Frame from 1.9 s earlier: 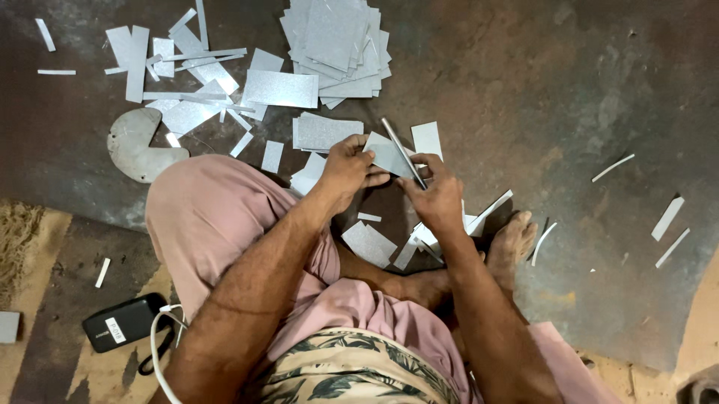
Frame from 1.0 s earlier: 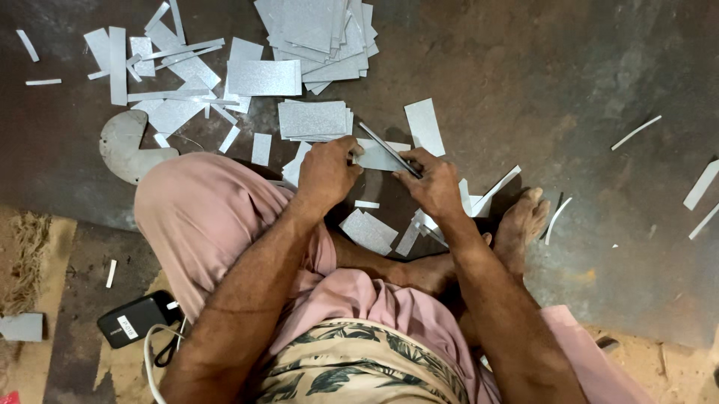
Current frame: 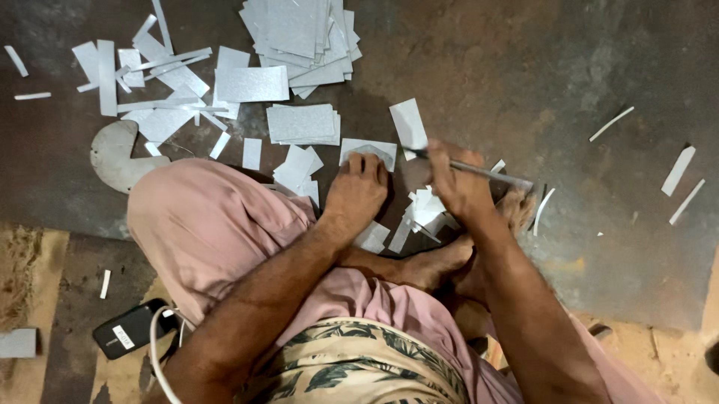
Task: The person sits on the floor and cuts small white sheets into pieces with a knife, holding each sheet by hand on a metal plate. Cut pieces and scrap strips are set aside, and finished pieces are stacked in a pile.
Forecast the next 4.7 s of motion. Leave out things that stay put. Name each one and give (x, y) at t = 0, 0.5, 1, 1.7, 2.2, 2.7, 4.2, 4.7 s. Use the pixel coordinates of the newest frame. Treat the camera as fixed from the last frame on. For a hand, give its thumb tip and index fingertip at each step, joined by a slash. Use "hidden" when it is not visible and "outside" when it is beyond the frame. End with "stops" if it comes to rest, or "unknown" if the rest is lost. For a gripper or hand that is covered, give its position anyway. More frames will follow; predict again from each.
long metal scribing tool: (470, 168) (413, 138) (372, 118) (358, 110) (394, 112) (426, 130) (430, 159) (368, 116)
left hand: (374, 183)/(373, 163) (389, 187)/(387, 160) (382, 195)/(380, 169) (382, 192)/(378, 175) (381, 187)/(380, 162) (379, 185)/(379, 161) (385, 187)/(385, 158) (381, 196)/(380, 172)
right hand: (433, 161)/(435, 154) (381, 149)/(378, 141) (354, 159)/(347, 157) (343, 151)/(338, 146) (355, 142)/(352, 139) (376, 141)/(373, 140) (386, 150)/(388, 143) (351, 154)/(346, 151)

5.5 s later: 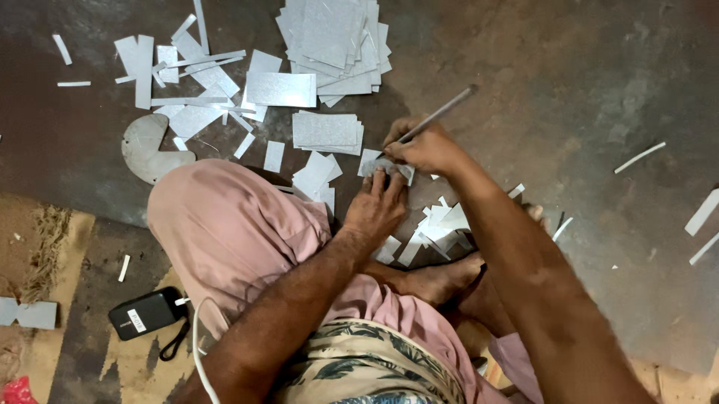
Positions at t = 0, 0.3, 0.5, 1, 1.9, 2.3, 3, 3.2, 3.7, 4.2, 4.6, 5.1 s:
long metal scribing tool: (427, 121) (461, 156) (461, 191) (448, 220) (377, 169) (452, 115) (410, 140) (413, 150) (406, 155) (398, 159) (397, 155) (478, 200)
rectangular silver-white sheet: (386, 167) (385, 167) (387, 165) (388, 162) (377, 175) (446, 123) (461, 128) stops
rectangular silver-white sheet: (326, 129) (326, 129) (326, 129) (326, 129) (334, 118) (340, 126) (395, 156) (395, 154) (395, 159) (393, 164) stops
left hand: (398, 203)/(400, 176) (395, 198)/(397, 175) (397, 193)/(397, 174) (394, 196)/(398, 176) (347, 137)/(338, 100) (358, 117)/(344, 102) (382, 143)/(385, 132) (378, 147)/(382, 134) (374, 171)/(373, 146) (368, 176)/(367, 157) (393, 191)/(392, 173) (395, 193)/(398, 168)
right hand: (382, 150)/(382, 148) (408, 153)/(408, 155) (415, 166)/(416, 167) (417, 184)/(421, 184) (388, 199)/(396, 182) (441, 144)/(462, 137) (409, 164)/(430, 149) (410, 177)/(426, 154) (406, 179)/(417, 160) (404, 185)/(412, 168) (410, 185)/(424, 158) (434, 178)/(439, 182)

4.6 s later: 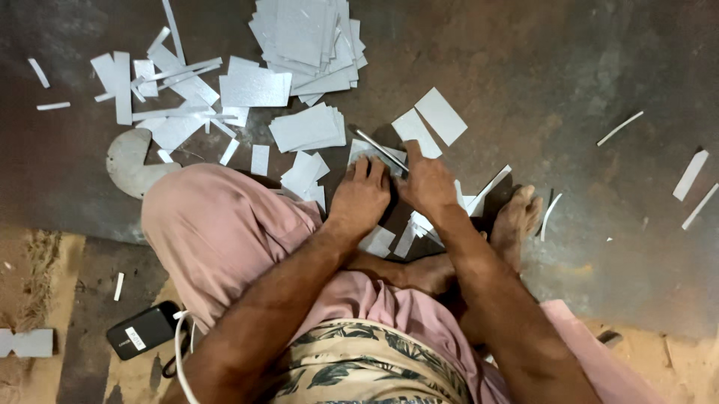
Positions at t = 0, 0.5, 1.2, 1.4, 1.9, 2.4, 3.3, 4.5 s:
long metal scribing tool: (382, 150) (466, 186) (380, 123) (375, 121) (366, 113) (423, 130) (444, 216) (448, 151)
right hand: (398, 178)/(409, 151) (420, 168)/(426, 172) (357, 160)/(351, 157) (358, 161)/(351, 159) (349, 155)/(344, 151) (377, 145)/(375, 141) (402, 181)/(404, 175) (396, 150)/(395, 149)

